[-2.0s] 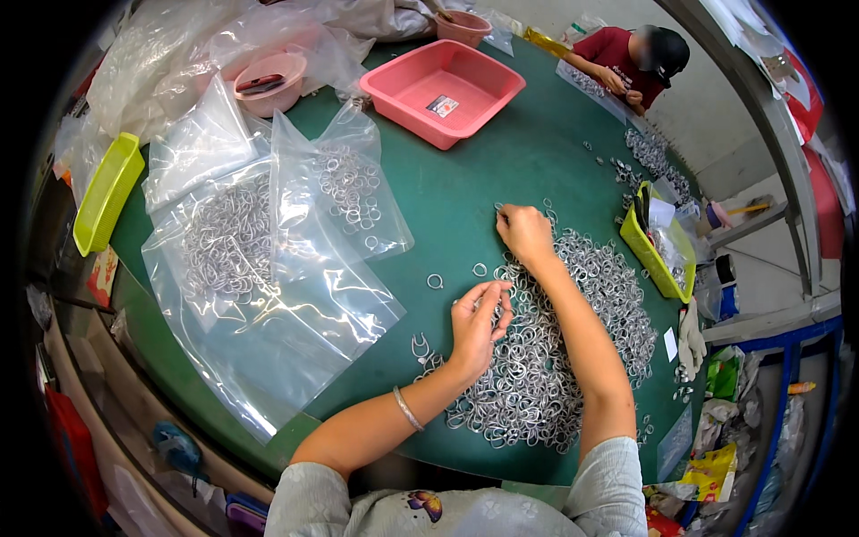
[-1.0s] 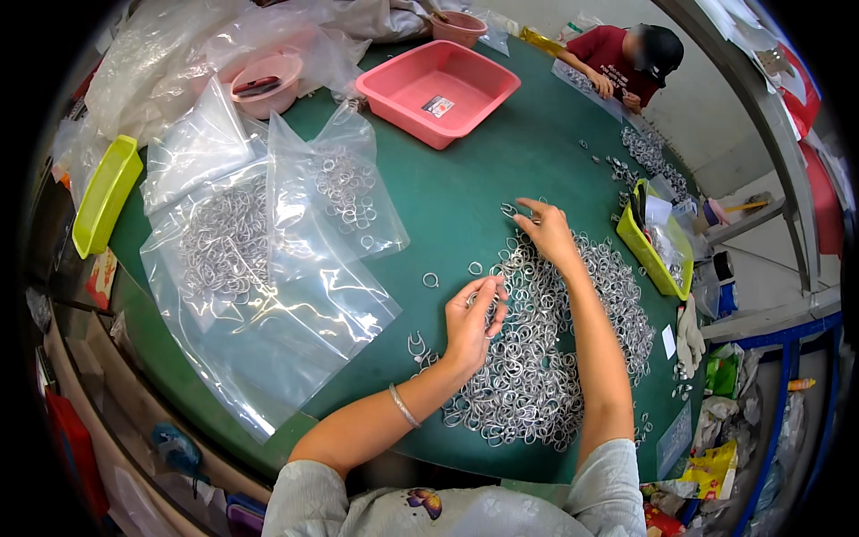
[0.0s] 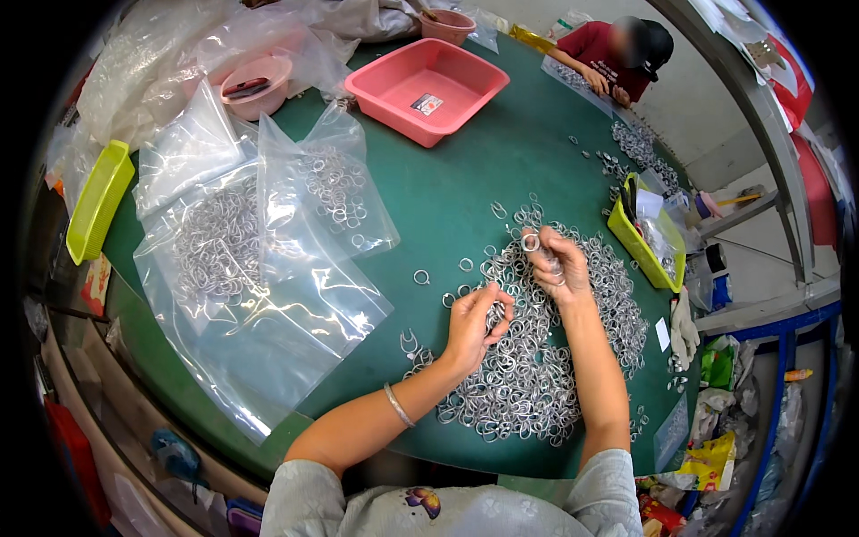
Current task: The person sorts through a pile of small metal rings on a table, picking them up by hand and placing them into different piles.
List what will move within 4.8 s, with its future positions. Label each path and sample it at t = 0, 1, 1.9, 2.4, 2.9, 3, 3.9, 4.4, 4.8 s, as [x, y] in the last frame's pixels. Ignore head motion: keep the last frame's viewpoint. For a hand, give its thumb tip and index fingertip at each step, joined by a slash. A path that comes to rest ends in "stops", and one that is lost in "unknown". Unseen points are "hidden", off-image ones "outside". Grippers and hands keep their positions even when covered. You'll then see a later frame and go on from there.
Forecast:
handful of metal rings: [494, 314] [516, 341] [515, 337] [526, 427] [519, 479] [504, 492] [474, 507] [496, 530] [516, 501]
small bunch of metal rings: [544, 254] hidden [590, 398] [571, 449] [604, 483] [618, 476] hidden hidden hidden
left hand: [493, 285]/[510, 302] [532, 318]/[536, 340] [520, 304]/[531, 326] [524, 405]/[548, 397] [529, 458]/[545, 456] [514, 472]/[526, 473] [486, 489]/[494, 492] [516, 522]/[505, 532] [544, 490]/[521, 505]
right hand: [553, 235]/[548, 243] [493, 247]/[497, 240] [602, 373]/[593, 374] [596, 435]/[603, 431] [625, 464]/[627, 463] [636, 462]/[633, 457] [682, 421]/[683, 419] [652, 433]/[672, 433] [578, 416]/[593, 395]

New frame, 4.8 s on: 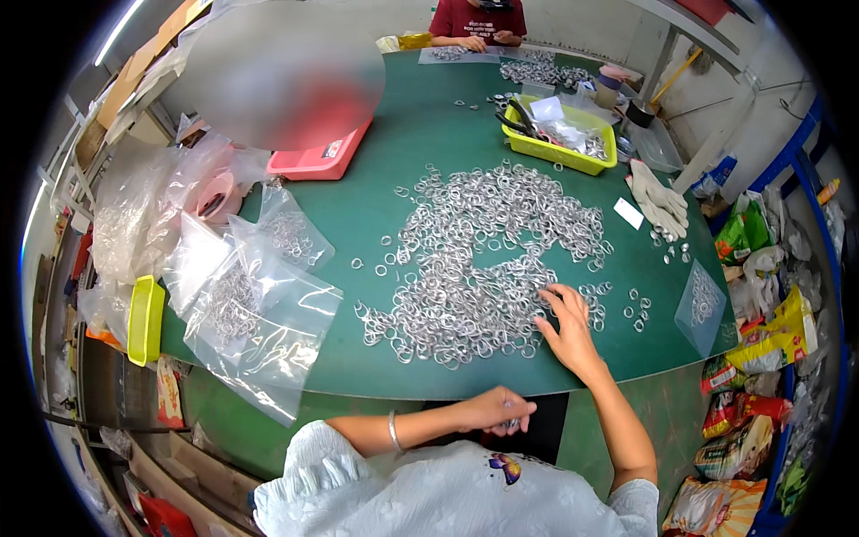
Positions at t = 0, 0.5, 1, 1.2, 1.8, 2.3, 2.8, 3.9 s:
handful of metal rings: [511, 424] [416, 284] [373, 263] [374, 265] [376, 264] [386, 263] stops
left hand: [535, 406]/[522, 429] [416, 256]/[425, 271] [362, 246]/[373, 249] [365, 247]/[376, 249] [366, 247]/[378, 249] [375, 247]/[390, 237] [375, 245]/[400, 232] [375, 245]/[397, 231]
right hand: [541, 322]/[545, 295] [500, 249]/[502, 244] [452, 221]/[455, 215] [438, 243]/[441, 236] [441, 230]/[443, 225] [445, 227]/[448, 223] [421, 227]/[418, 227] [445, 230]/[438, 222]

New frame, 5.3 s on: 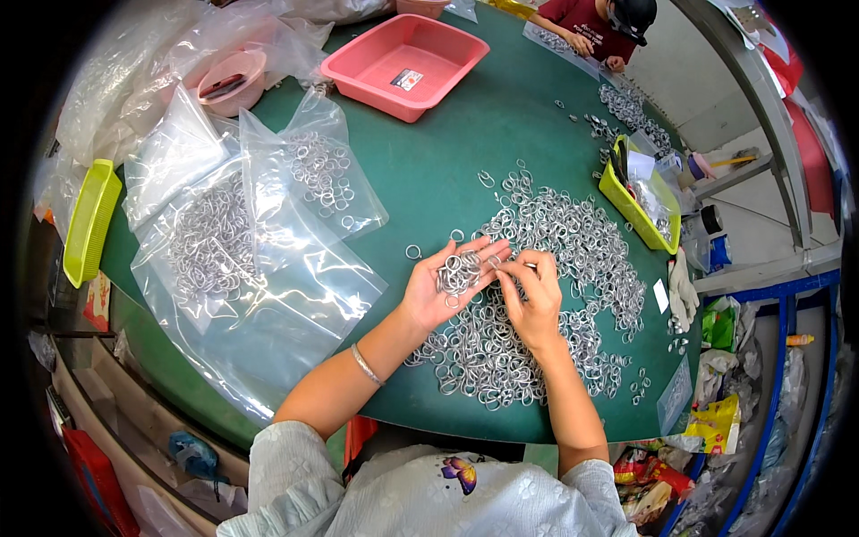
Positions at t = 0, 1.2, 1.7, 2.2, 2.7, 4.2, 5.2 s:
handful of metal rings: [459, 273] [441, 264] [453, 271] [463, 285] [450, 275] [462, 282] [467, 283]
left hand: [452, 239]/[489, 238] [434, 235]/[458, 229] [449, 239]/[479, 234] [470, 254]/[485, 267] [453, 244]/[465, 256] [466, 247]/[477, 271] [470, 252]/[486, 272]
right hand: [506, 274]/[511, 265] [537, 241]/[532, 245] [530, 261]/[516, 264] [528, 241]/[528, 234] [512, 258]/[512, 252] [523, 232]/[526, 222] [501, 233]/[504, 232]

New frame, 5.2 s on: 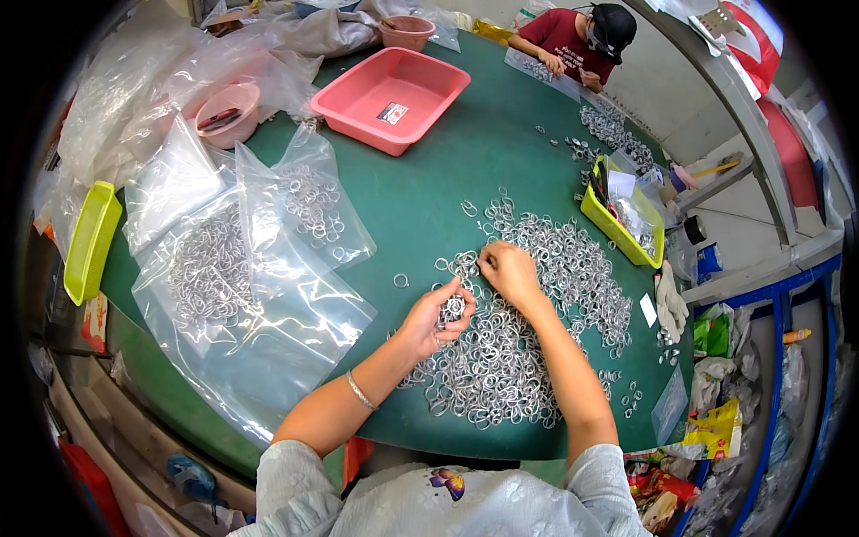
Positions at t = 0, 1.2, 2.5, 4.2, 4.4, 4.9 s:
handful of metal rings: [452, 309] [449, 307] [308, 281] hidden hidden hidden
cluster of metal rings and clasps: hidden hidden hidden hidden [456, 263] [420, 255]
left hand: [453, 280]/[470, 298] [452, 279]/[472, 290] [296, 267]/[306, 262] [502, 329]/[508, 303] [472, 309]/[476, 291] [425, 288]/[430, 270]
right hand: [484, 260]/[487, 259] [519, 272]/[505, 274] [530, 367]/[521, 374] [542, 332]/[527, 333] [520, 263]/[519, 256] [499, 255]/[503, 251]

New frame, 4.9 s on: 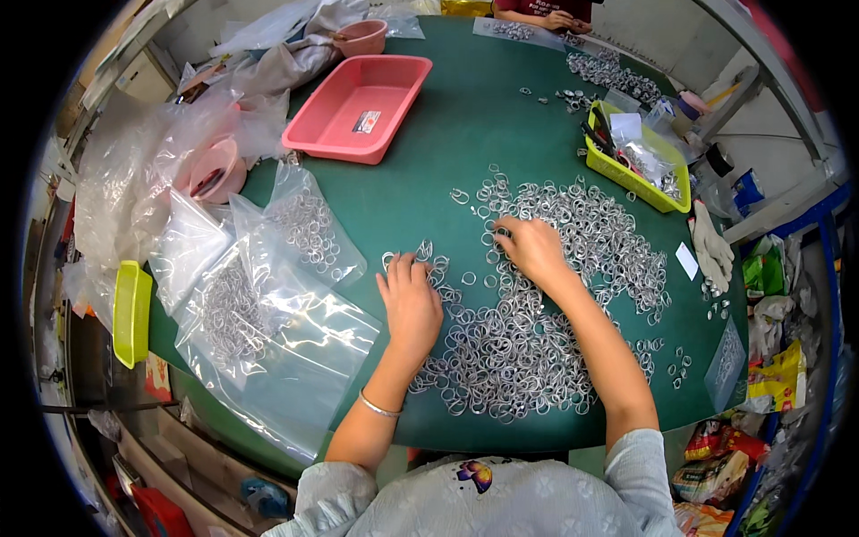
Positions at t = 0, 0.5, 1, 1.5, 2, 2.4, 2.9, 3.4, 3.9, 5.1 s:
small bunch of metal rings: [503, 234] [534, 218] [519, 211] [509, 213] [525, 215] [531, 242] [537, 279] hidden hidden hidden
left hand: [427, 288]/[428, 270] [455, 291]/[452, 269] [456, 295]/[451, 275] [458, 295]/[455, 276] [467, 297]/[464, 282] [473, 289]/[469, 282] [452, 361]/[458, 341] [425, 408]/[429, 384] unknown
right hand: [499, 237]/[503, 232] [538, 195]/[531, 193] [515, 203]/[501, 200] [499, 216]/[504, 217] [517, 199]/[507, 201] [484, 218]/[488, 213] [544, 253]/[540, 265] [482, 365]/[473, 379] [389, 457]/[394, 460] [433, 301]/[433, 293]

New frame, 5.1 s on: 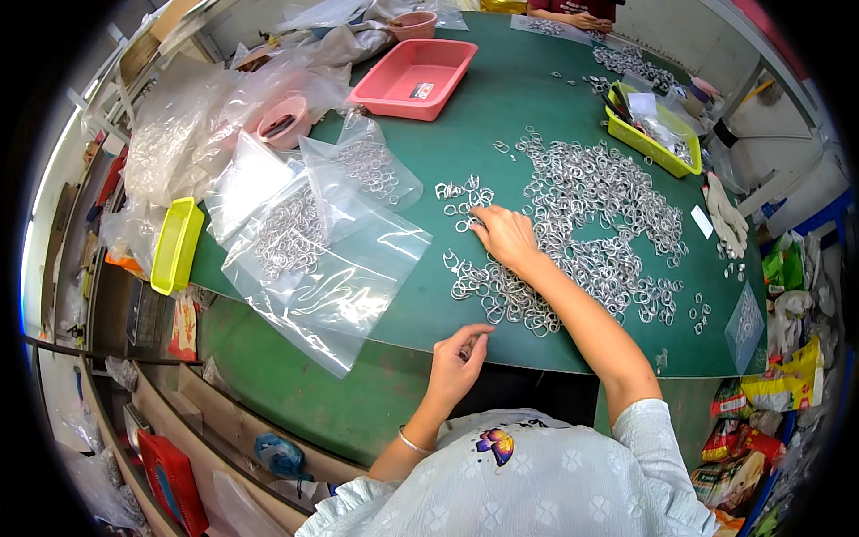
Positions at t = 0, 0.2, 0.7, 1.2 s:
small metal ring: hidden [501, 218] [510, 217] [499, 275]
left hand: [483, 336]/[490, 331] [478, 334]/[484, 327] [490, 330]/[498, 322] [490, 286]/[489, 265]
right hand: [479, 223]/[479, 219] [512, 218]/[512, 218] [507, 223]/[511, 215] [504, 291]/[505, 275]

